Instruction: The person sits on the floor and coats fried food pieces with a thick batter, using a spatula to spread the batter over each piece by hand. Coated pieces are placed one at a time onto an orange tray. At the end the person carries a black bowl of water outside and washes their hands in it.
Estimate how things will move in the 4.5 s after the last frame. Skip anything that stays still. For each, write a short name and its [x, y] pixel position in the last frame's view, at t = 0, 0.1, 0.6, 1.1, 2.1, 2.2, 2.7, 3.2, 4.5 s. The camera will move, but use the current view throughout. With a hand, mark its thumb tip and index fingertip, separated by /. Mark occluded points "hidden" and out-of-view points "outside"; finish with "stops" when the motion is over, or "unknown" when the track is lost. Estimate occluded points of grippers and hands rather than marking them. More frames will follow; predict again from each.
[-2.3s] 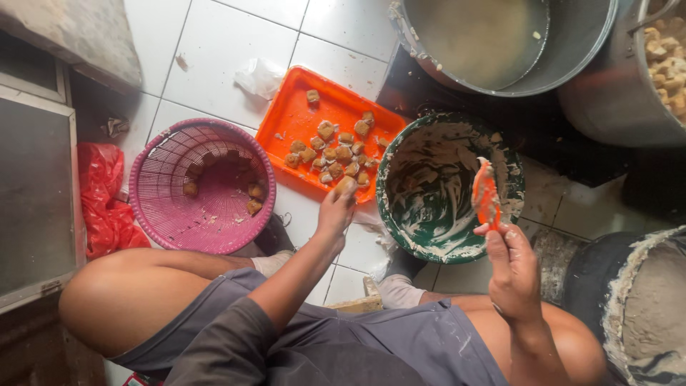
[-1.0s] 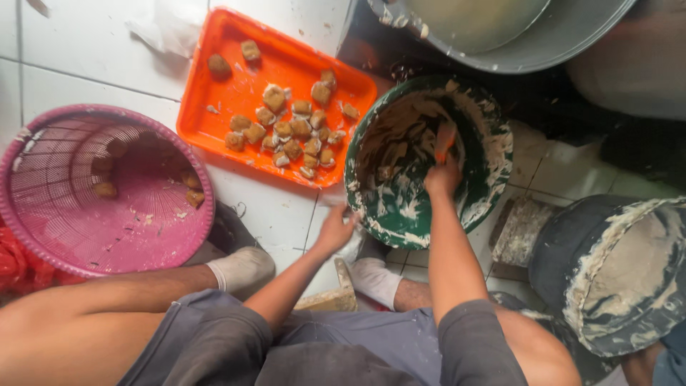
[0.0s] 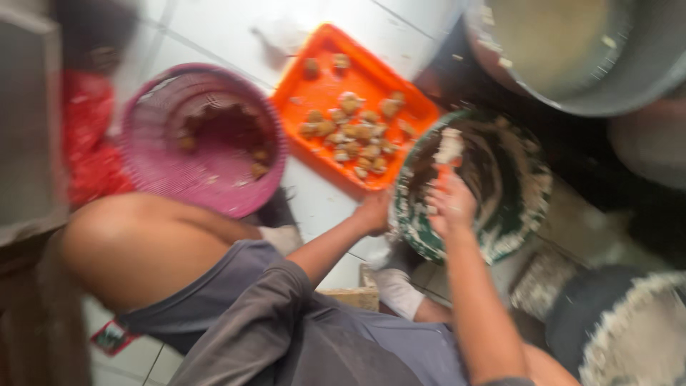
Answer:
orange spatula: [448, 154] [472, 155] [588, 217] [568, 212] [591, 227] [596, 226] [587, 226] [549, 229] [570, 240]
fried tofu piece: hidden hidden hidden hidden hidden hidden [360, 106] [517, 262] [527, 273]
left hand: [400, 220]/[396, 177] [389, 199]/[389, 186] [235, 138]/[206, 130] [262, 148]/[253, 133] [216, 144]/[197, 132] [214, 144]/[201, 139] [346, 101]/[349, 90] [497, 270]/[501, 238] [500, 267]/[505, 253]
right hand: [447, 175]/[439, 163] [474, 172]/[461, 165] [595, 243]/[571, 246] [570, 239]/[548, 240] [580, 255]/[564, 255] [583, 254]/[567, 253] [543, 262]/[540, 247] [493, 268]/[501, 249] [519, 276]/[513, 265]

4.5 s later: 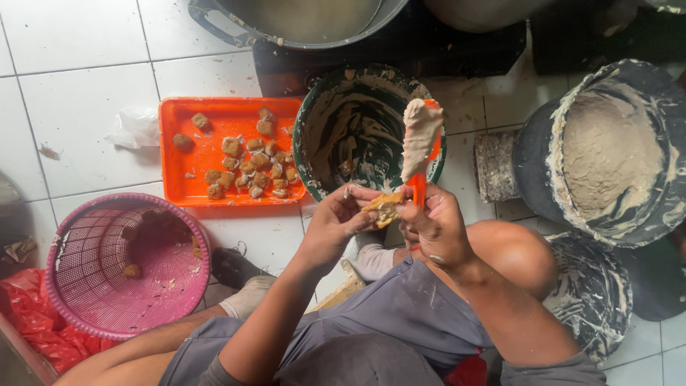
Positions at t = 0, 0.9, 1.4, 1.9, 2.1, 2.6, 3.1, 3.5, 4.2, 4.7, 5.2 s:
orange spatula: [421, 148] [421, 139] [383, 164] [383, 168] [391, 169] [388, 170] [386, 137] [348, 171] [332, 147] [398, 113] [440, 120]
fried tofu piece: [385, 206] [380, 199] [349, 175] [368, 190] [352, 184] [272, 187] [179, 157] stops
fried tofu piece: [132, 271] [132, 271] [132, 271] [132, 271] [132, 271] [132, 271] [132, 271] [132, 271] [132, 271] [132, 271] [147, 258]
left hand: [376, 211]/[380, 195] [378, 216]/[377, 201] [347, 176]/[345, 176] [371, 221]/[364, 183] [356, 204]/[343, 174] [275, 196]/[277, 188] [255, 180]/[255, 171] [328, 199]/[323, 193] [335, 205]/[330, 195] [164, 215]/[154, 209] [160, 254]/[142, 260]
right hand: [404, 205]/[399, 198] [394, 190]/[392, 187] [399, 191]/[376, 208] [405, 187]/[395, 182] [405, 186]/[410, 176] [405, 188]/[413, 177] [408, 163]/[404, 170] [363, 186]/[361, 177] [333, 151]/[334, 161] [413, 126]/[412, 135] [457, 134]/[446, 150]

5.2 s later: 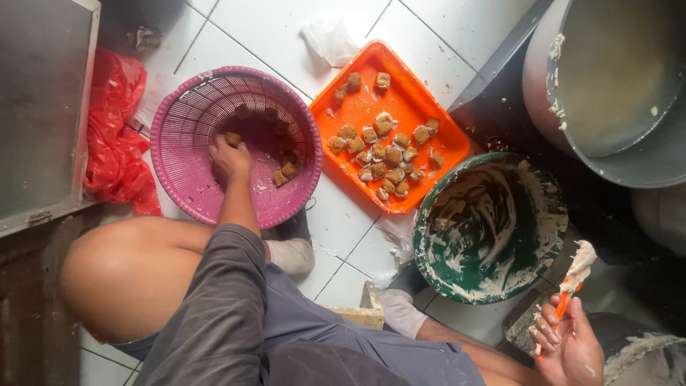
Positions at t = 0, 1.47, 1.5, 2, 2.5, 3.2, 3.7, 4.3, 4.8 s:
orange spatula: [575, 277] [600, 297] [601, 298] [587, 288] [544, 285] [554, 298] [527, 282] [591, 306] [486, 222]
fried tofu piece: [233, 139] [545, 318] [542, 317] [525, 301] [541, 290] [536, 279] [507, 235] [345, 113] [345, 113]
left hand: [241, 142]/[223, 133] [515, 315]/[511, 301] [512, 316]/[508, 302] [509, 292]/[504, 285] [521, 282]/[528, 266] [516, 303]/[530, 254] [497, 261]/[503, 229] [356, 140]/[331, 127] [409, 219]/[407, 197]
right hand: [578, 300]/[555, 301] [527, 317]/[536, 305] [531, 316]/[536, 305] [531, 314]/[536, 301] [551, 326]/[520, 308] [559, 323]/[565, 318] [533, 318]/[513, 309] [582, 331]/[541, 323] [483, 235]/[485, 230]

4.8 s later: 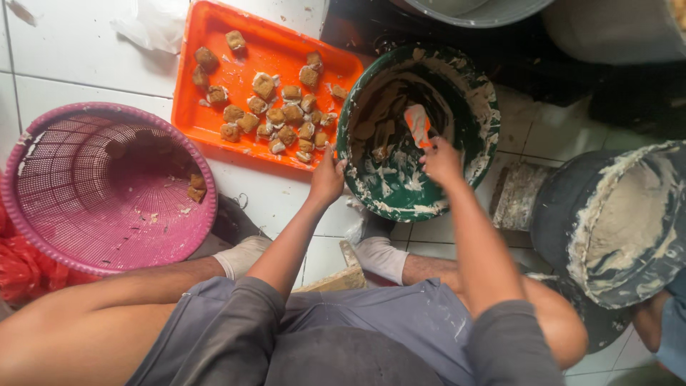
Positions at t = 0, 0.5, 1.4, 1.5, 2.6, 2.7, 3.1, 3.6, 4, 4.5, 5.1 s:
orange spatula: [419, 128] [369, 161] [362, 159] [363, 150] [498, 130] [504, 129] [538, 139] [502, 172] [509, 179] [529, 173] [464, 175]
fried tofu piece: hidden hidden hidden hidden hidden hidden [173, 152] [413, 194] [425, 196] [428, 199] [401, 142]
left hand: [345, 162]/[335, 143] [340, 182]/[334, 166] [351, 178]/[346, 158] [354, 184]/[349, 165] [209, 171]/[191, 169] [209, 174]/[197, 173] [167, 153]/[164, 149] [415, 214]/[432, 200] [436, 221]/[434, 197] [443, 221]/[448, 199] [420, 164]/[415, 154]
right hand: [422, 142]/[423, 136] [372, 164]/[374, 163] [365, 168]/[362, 177] [370, 162]/[366, 170] [512, 158]/[493, 171] [515, 159]/[496, 172] [524, 176]/[509, 180] [447, 226]/[449, 213] [449, 227]/[453, 218] [467, 219]/[471, 211] [477, 210]/[438, 215]

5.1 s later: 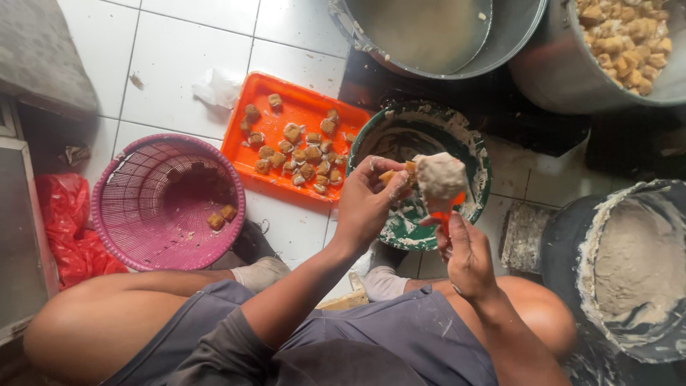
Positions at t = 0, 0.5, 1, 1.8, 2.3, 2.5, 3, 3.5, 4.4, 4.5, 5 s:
orange spatula: [443, 189] [446, 186] [461, 182] [509, 192] [508, 195] [506, 184] [458, 171] [462, 176] [460, 174] [456, 174] [446, 182]
fried tofu piece: [399, 175] [409, 187] [331, 180] [265, 112] stops
fried tofu piece: [215, 221] [215, 221] [215, 221] [210, 219] [208, 218] [179, 205] [411, 213] [425, 216] [420, 183] [425, 186] [415, 183]
left hand: [404, 177]/[401, 171] [412, 212]/[411, 155] [341, 193]/[333, 175] [238, 221]/[216, 217] [213, 219]/[212, 216] [188, 193]/[182, 194] [401, 213]/[403, 204] [427, 233]/[416, 212] [425, 187]/[429, 184] [425, 199]/[429, 185] [414, 206]/[404, 172]
right hand: [455, 216]/[425, 225] [463, 209]/[467, 200] [477, 207]/[472, 204] [530, 204]/[498, 214] [528, 204]/[496, 216] [522, 203]/[491, 217] [431, 216]/[428, 213] [425, 226]/[432, 216] [466, 209]/[434, 214] [460, 209]/[432, 209] [452, 207]/[458, 203]

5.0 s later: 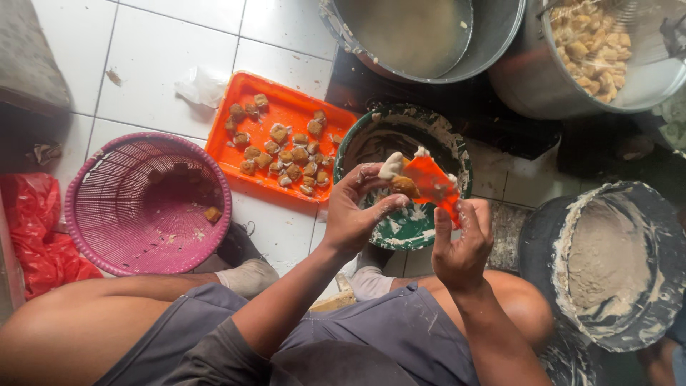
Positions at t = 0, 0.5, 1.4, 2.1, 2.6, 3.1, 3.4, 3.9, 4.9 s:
orange spatula: [433, 182] [396, 197] [475, 151] [381, 192] [355, 213] [363, 161] [412, 151] [471, 170] [467, 174]
fried tofu piece: [403, 183] [377, 156] [246, 97] stops
fried tofu piece: [212, 214] [212, 214] [212, 214] [212, 214] [212, 214] [212, 214] [212, 214] [219, 214] [421, 211]
left hand: [403, 205]/[394, 172] [367, 151]/[373, 138] [246, 145]/[217, 130] [336, 204]/[334, 194] [332, 212]/[335, 203] [345, 221]/[343, 207] [292, 193]/[292, 181] [221, 212]/[208, 204] [417, 217]/[416, 208]
right hand: [440, 206]/[445, 203] [417, 216]/[422, 212] [473, 184]/[448, 186] [377, 200]/[378, 207] [342, 192]/[348, 204] [361, 165]/[360, 179] [412, 156]/[407, 161] [480, 194]/[470, 195] [432, 217]/[439, 209]

